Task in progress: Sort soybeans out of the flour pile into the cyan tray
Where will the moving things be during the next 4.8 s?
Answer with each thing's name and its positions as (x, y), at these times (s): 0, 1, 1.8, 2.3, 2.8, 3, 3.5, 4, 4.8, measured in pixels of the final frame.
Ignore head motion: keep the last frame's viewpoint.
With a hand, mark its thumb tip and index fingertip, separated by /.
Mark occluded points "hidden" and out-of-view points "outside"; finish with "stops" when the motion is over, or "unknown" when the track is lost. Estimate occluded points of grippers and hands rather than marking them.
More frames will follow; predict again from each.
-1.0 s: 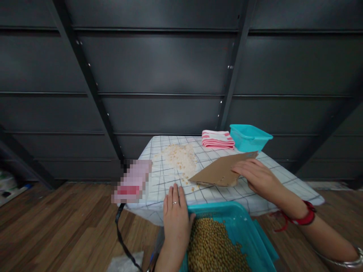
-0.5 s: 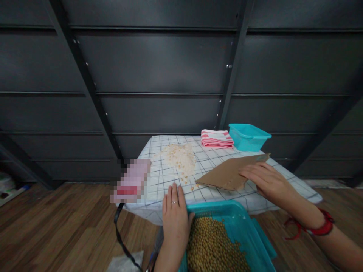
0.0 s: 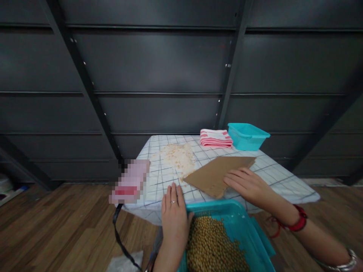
brown cardboard sheet: (218, 174) (225, 166) (222, 162) (222, 160) (223, 167) (222, 161) (225, 170) stops
right hand: (233, 181)/(224, 182) (246, 168)/(230, 168) (236, 165)/(226, 165) (240, 165)/(225, 163) (242, 170)/(229, 169) (237, 165)/(225, 164) (243, 174)/(231, 173) (243, 174)/(232, 172) (248, 176)/(234, 175)

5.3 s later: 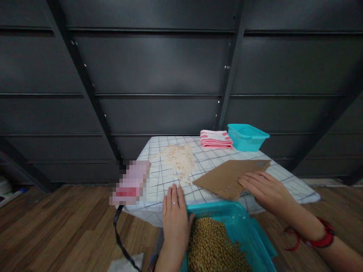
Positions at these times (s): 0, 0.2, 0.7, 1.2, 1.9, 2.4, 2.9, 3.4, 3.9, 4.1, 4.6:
brown cardboard sheet: (231, 178) (233, 179) (233, 181) (231, 180) (234, 178) (220, 165) (216, 171) (224, 175) (227, 180) (224, 176) (230, 182)
right hand: (251, 184)/(238, 183) (258, 185)/(241, 185) (259, 187)/(242, 187) (254, 187)/(238, 186) (259, 184)/(242, 183) (231, 170)/(223, 169) (229, 177)/(220, 176) (244, 180)/(232, 179) (250, 187)/(236, 187) (246, 182)/(232, 181) (256, 188)/(239, 188)

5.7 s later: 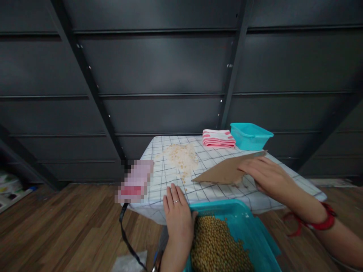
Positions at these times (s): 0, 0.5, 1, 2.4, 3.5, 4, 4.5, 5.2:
brown cardboard sheet: (229, 169) (251, 166) (270, 170) (238, 173) (254, 166) (256, 191) (258, 191) (219, 164)
right hand: (255, 171)/(236, 171) (282, 172)/(261, 165) (279, 167)/(264, 162) (256, 181)/(247, 181) (263, 165)/(245, 164) (275, 190)/(257, 191) (286, 188)/(264, 188) (225, 169)/(217, 168)

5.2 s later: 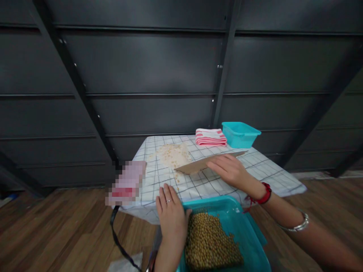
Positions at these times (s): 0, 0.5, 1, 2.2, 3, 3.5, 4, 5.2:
brown cardboard sheet: (209, 162) (207, 168) (203, 170) (214, 175) (227, 185) (230, 181) (236, 178) hidden
right hand: (214, 166)/(207, 166) (217, 171)/(208, 171) (213, 175)/(205, 176) (234, 176)/(222, 178) (254, 189)/(232, 187) (255, 183)/(237, 180) (259, 182)/(239, 182) unknown

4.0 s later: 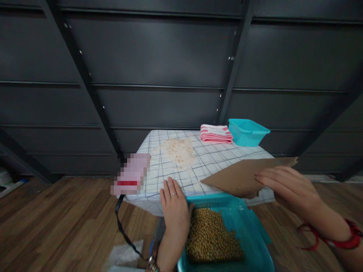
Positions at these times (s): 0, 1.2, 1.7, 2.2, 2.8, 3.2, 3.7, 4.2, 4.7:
brown cardboard sheet: (246, 176) hidden hidden (244, 183) (230, 182) (219, 164) (217, 164) (218, 136) (209, 140)

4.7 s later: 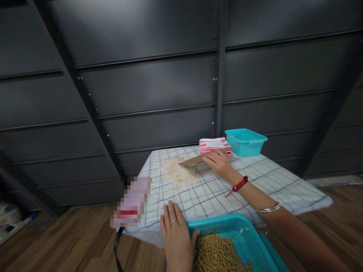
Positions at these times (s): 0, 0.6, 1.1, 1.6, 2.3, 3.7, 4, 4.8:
brown cardboard sheet: (203, 158) (203, 163) (213, 158) (216, 157) (218, 157) (221, 162) (223, 162) (229, 167)
right hand: (209, 160)/(202, 160) (207, 162)/(198, 161) (213, 159)/(202, 157) (218, 158)/(207, 156) (217, 158)/(206, 156) (230, 160)/(216, 159) (230, 163)/(217, 161) (235, 165)/(223, 164)

